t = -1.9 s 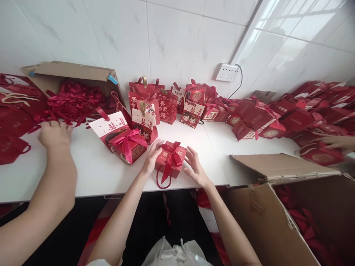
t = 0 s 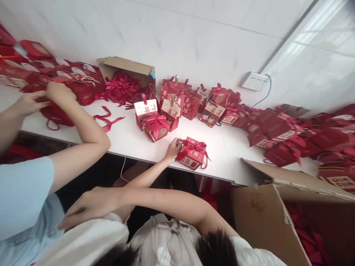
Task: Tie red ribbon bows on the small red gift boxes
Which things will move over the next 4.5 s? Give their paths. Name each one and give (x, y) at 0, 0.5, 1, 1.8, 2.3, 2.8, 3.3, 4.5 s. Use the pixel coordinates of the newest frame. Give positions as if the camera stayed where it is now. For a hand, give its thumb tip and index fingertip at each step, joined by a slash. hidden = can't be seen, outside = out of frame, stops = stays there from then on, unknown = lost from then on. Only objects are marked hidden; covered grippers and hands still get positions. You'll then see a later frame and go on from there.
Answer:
small red gift box with ribbon bow: (192, 154) (198, 150) (201, 158) (202, 157) stops
left hand: (187, 142)/(189, 141) (190, 139)/(192, 134) (200, 157)/(201, 151) (203, 153)/(205, 154) (194, 149)/(191, 152) (193, 147)/(188, 153) (202, 151)/(204, 151) (194, 146)/(187, 153)
right hand: (65, 213)/(63, 218) (220, 149)/(214, 151) (215, 156)/(216, 163) (214, 155)/(218, 161) (210, 154)/(214, 161) (215, 154)/(214, 159) (209, 165)/(212, 162) (214, 155)/(216, 165)

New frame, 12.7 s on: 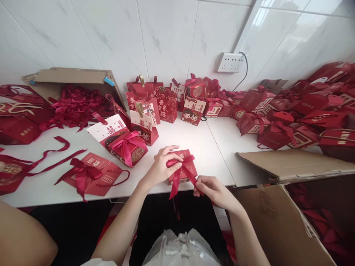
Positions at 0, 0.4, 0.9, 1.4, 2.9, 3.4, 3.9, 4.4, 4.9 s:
small red gift box with ribbon bow: (181, 166) (181, 167) (180, 168) (181, 167) (118, 126) (117, 130) stops
left hand: (180, 164)/(182, 164) (181, 162)/(182, 161) (170, 158)/(163, 168) (170, 158)/(164, 168) unknown
right hand: (196, 183)/(198, 195) (190, 156)/(198, 166) (193, 161)/(198, 169) (199, 161)/(199, 167) (114, 139)/(132, 114) (106, 228)/(109, 223) (128, 228)/(126, 222) (150, 220)/(140, 228) (148, 216)/(138, 218)

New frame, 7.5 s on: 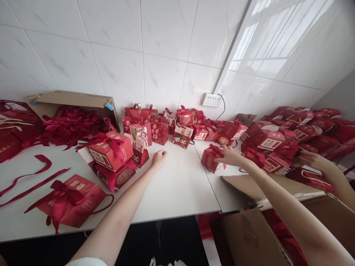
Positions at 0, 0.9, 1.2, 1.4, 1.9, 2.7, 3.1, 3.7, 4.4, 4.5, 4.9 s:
small red gift box with ribbon bow: hidden (163, 197) (164, 196) (165, 197) (168, 195) (170, 196) (168, 198) (171, 197) stops
left hand: (169, 152)/(167, 151) (154, 197)/(148, 177) (158, 193)/(157, 172) (161, 192)/(163, 174) (158, 184)/(157, 177) (164, 202)/(161, 210) (161, 183)/(158, 180) (162, 190)/(157, 198) (164, 193)/(157, 202) (163, 191)/(158, 202) (164, 195)/(156, 202)

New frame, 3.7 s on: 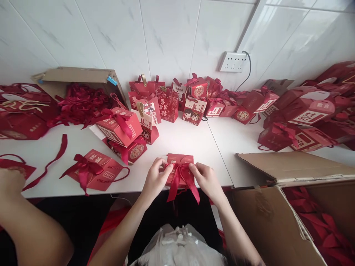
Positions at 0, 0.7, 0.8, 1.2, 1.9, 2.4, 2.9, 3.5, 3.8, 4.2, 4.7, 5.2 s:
small red gift box with ribbon bow: (180, 171) (182, 170) (182, 170) (182, 170) (183, 171) (184, 172) (195, 171) (228, 180) (234, 185) (351, 245) outside outside
left hand: (172, 164)/(167, 171) (173, 167)/(167, 175) (172, 165)/(168, 174) (173, 169)/(166, 175) (170, 167)/(166, 176) (170, 167)/(167, 172) (197, 194)/(203, 198) (237, 234)/(250, 243) (204, 152)/(203, 152) (258, 179)/(255, 182) (288, 210)/(292, 207) (286, 210)/(291, 205)
right hand: (192, 161)/(201, 175) (195, 163)/(198, 168) (195, 161)/(199, 170) (195, 160)/(203, 173) (198, 161)/(201, 174) (203, 176)/(199, 161) (194, 185)/(219, 160) (224, 191)/(271, 185) (257, 201)/(250, 169) outside/(316, 214) unknown

